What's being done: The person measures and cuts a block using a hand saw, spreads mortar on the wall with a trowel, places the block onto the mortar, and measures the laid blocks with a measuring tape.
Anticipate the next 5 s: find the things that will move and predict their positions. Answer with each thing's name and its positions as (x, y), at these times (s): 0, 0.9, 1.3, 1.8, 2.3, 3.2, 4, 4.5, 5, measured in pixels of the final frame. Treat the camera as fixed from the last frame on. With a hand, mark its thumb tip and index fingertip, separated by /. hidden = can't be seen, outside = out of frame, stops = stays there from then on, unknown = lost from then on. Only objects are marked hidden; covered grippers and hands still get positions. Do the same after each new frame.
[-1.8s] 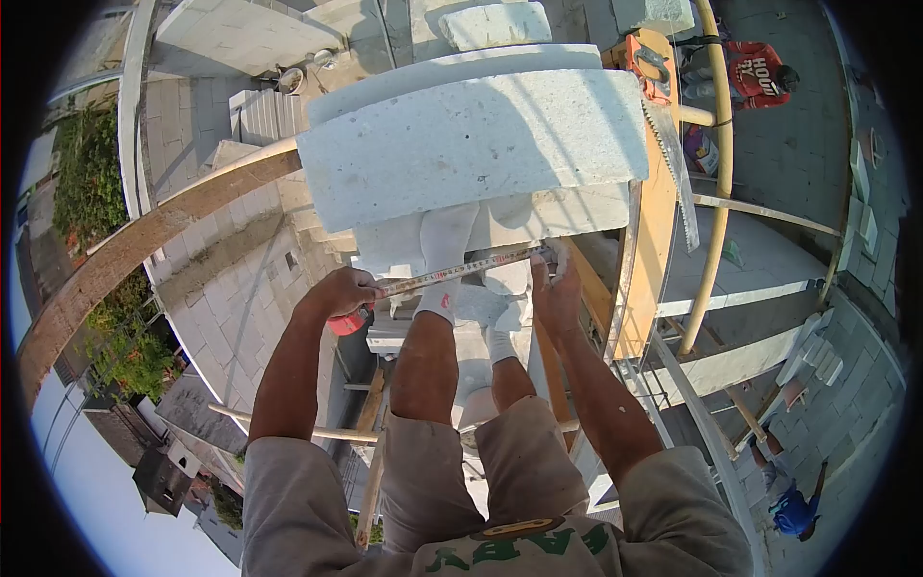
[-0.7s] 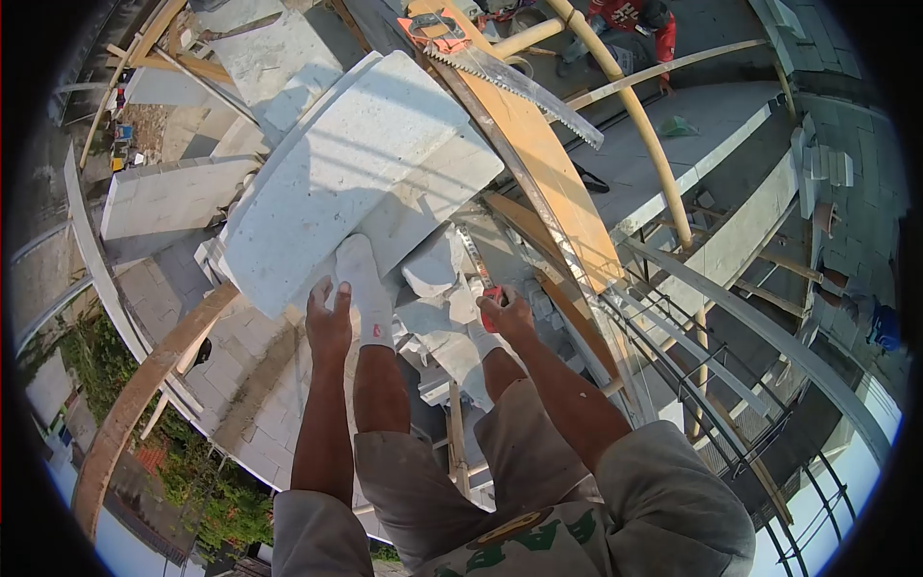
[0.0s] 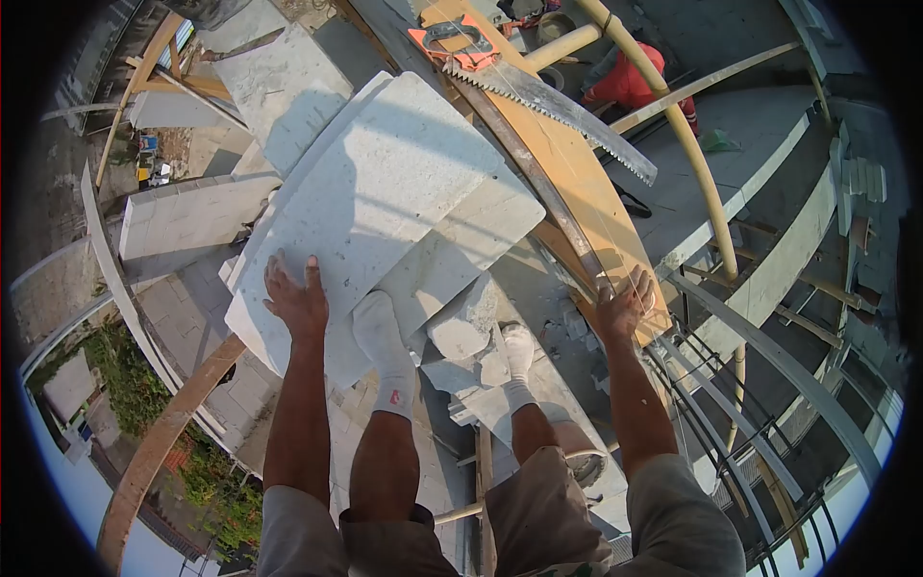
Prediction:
hand saw with orange handle: (516, 87) (518, 81) (560, 58) outside (373, 417) (352, 315) (334, 331) stops
right hand: (601, 288)/(633, 268) (479, 50)/(500, 37) (550, 6)/outside (705, 64)/outside outside (400, 409)/(405, 391) (385, 398)/(393, 384) stops

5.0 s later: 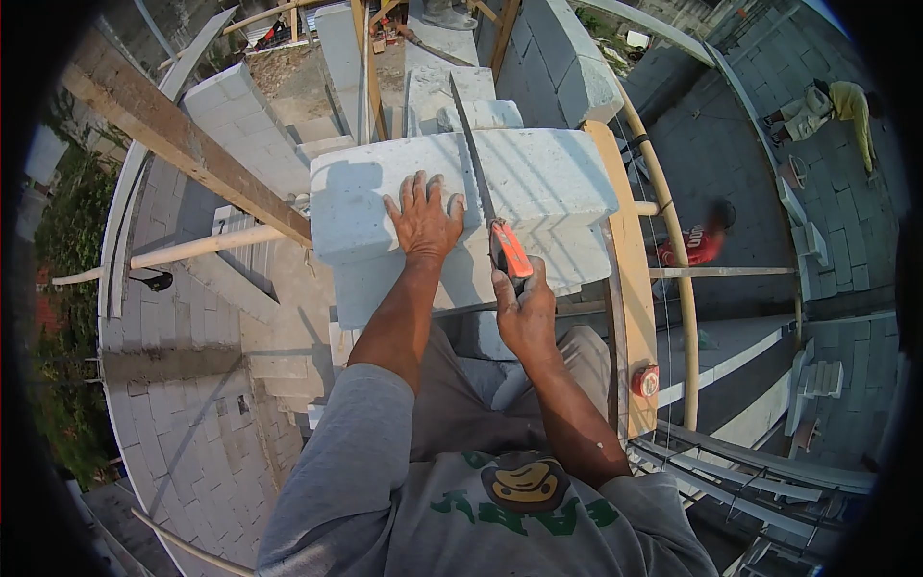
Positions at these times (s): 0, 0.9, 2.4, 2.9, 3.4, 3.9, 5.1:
hand saw with orange handle: (486, 202) (487, 214) (500, 269) (493, 234) (488, 203) (490, 207) (491, 192)
left hand: (456, 200)/(437, 177) (456, 201)/(437, 177) (457, 202)/(437, 177) (457, 202)/(437, 178) (444, 165)/(424, 149) (444, 148)/(426, 133) (444, 149)/(427, 134)
right hand: (498, 275)/(515, 268) (497, 290)/(513, 282) (506, 343)/(518, 339) (499, 317)/(511, 311) (494, 285)/(502, 280) (494, 289)/(504, 281) (501, 274)/(507, 273)

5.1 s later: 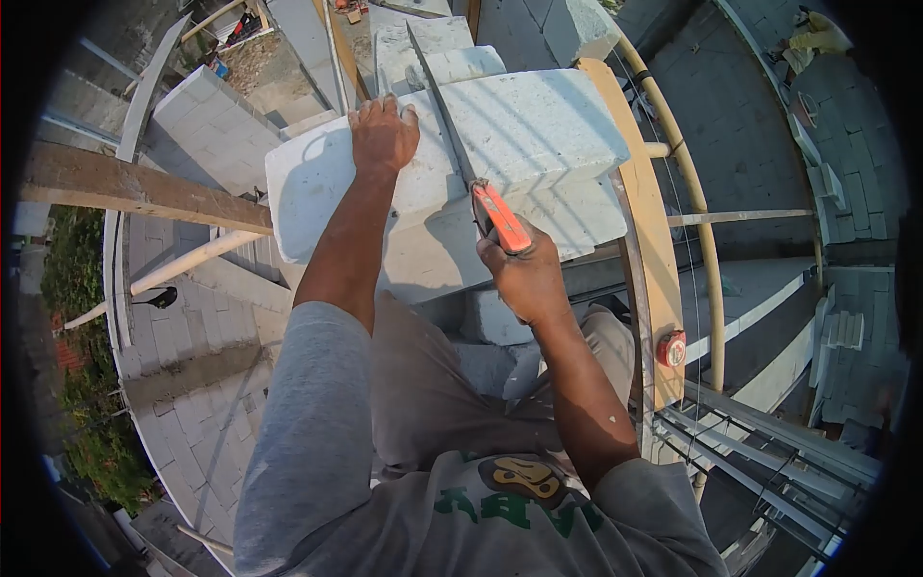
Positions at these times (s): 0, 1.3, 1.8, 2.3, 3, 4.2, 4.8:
hand saw with orange handle: (464, 159) (463, 159) (475, 205) (467, 184) (474, 192) (490, 249) (466, 172)
right hand: (490, 261)/(498, 258) (480, 251)/(489, 250) (487, 302)/(497, 295) (482, 270)/(495, 271) (495, 277)/(508, 279) (509, 342)/(517, 336) (479, 260)/(492, 258)

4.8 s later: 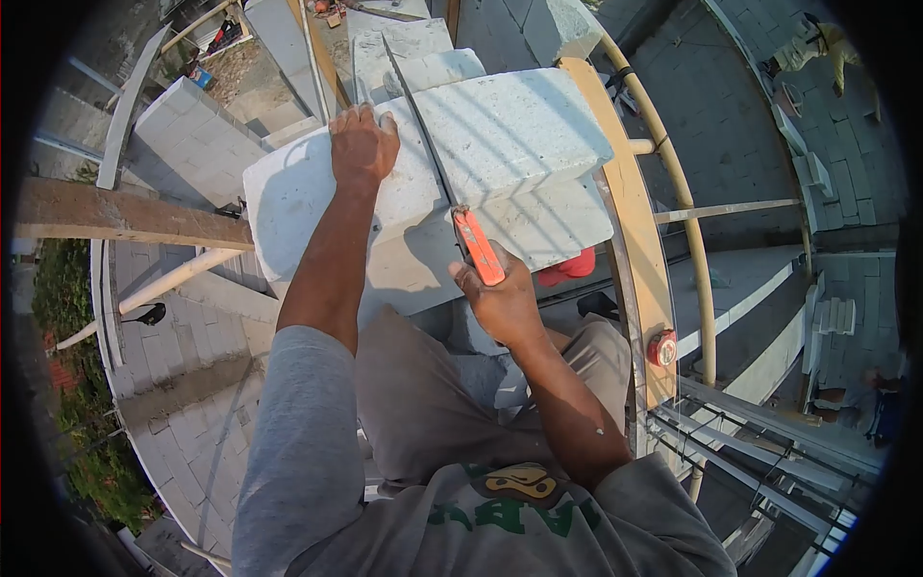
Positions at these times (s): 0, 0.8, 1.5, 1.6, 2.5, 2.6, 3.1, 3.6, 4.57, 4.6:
hand saw with orange handle: (446, 185) (448, 179) (479, 259) (472, 241) (465, 227) (442, 173) (443, 174) (456, 207) (480, 276) (481, 278)
right hand: (462, 276)/(476, 273) (471, 263)/(482, 260) (500, 347)/(506, 336) (497, 335)/(503, 324) (489, 313)/(496, 306) (458, 252)/(470, 254) (462, 250)/(473, 250) (475, 289)/(483, 288) (493, 351)/(500, 346) (497, 362)/(503, 357)

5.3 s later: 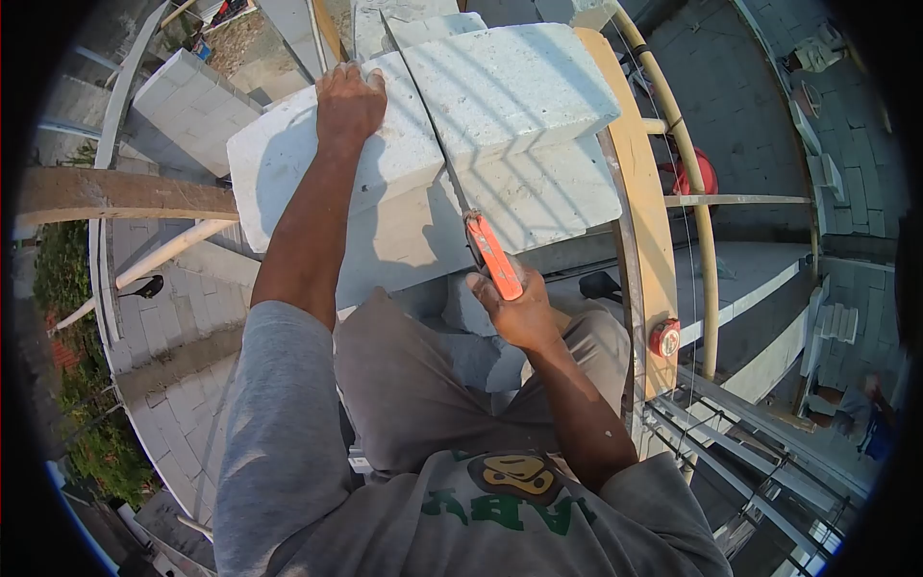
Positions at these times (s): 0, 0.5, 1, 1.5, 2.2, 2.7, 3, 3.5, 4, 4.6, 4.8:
hand saw with orange handle: (457, 185) (469, 213) (476, 238) (475, 228) (467, 203) (478, 237) (448, 148) (456, 172) (471, 211) (468, 198) (455, 163)
right hand: (476, 282)/(488, 284) (494, 323)/(504, 318) (494, 335)/(501, 335) (501, 333)/(510, 329) (487, 298)/(494, 298) (502, 340)/(508, 328) (464, 233)/(474, 233) (476, 263)/(485, 254) (494, 309)/(502, 302) (492, 292)/(498, 288) (475, 251)/(485, 247)

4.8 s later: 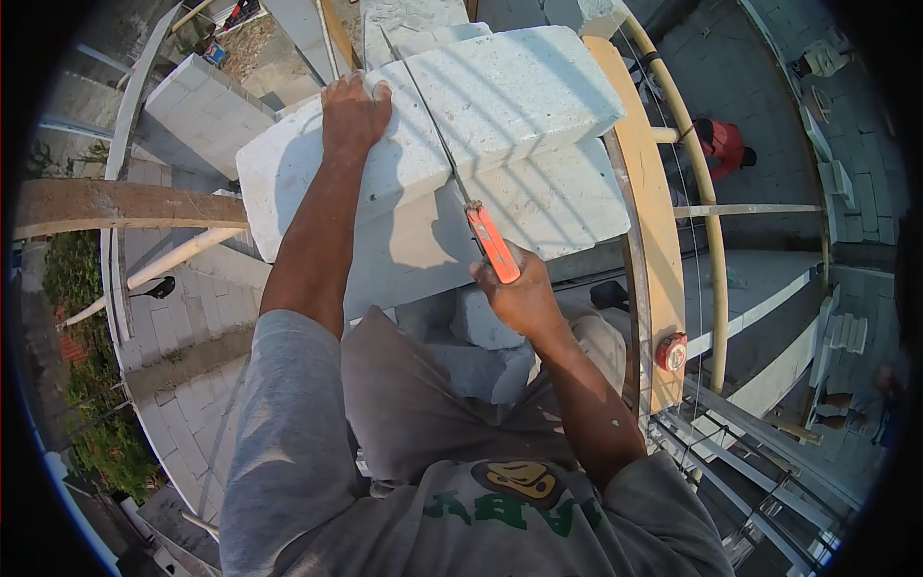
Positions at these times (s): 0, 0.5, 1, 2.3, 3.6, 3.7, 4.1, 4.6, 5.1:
hand saw with orange handle: (460, 180) (481, 234) (493, 259) (492, 255) (461, 192) (465, 199) (461, 193) (467, 212) (484, 256)
left hand: (384, 85)/(360, 73) (383, 85)/(357, 72) (383, 88)/(356, 75) (382, 85)/(354, 71) (385, 104)/(359, 88) stops
right hand: (479, 269)/(489, 264) (505, 335)/(507, 321) (519, 363)/(525, 359) (517, 346)/(524, 343) (482, 276)/(496, 277) (479, 285)/(491, 289) (476, 278)/(489, 277) (483, 301)/(492, 303) (504, 357)/(510, 357)

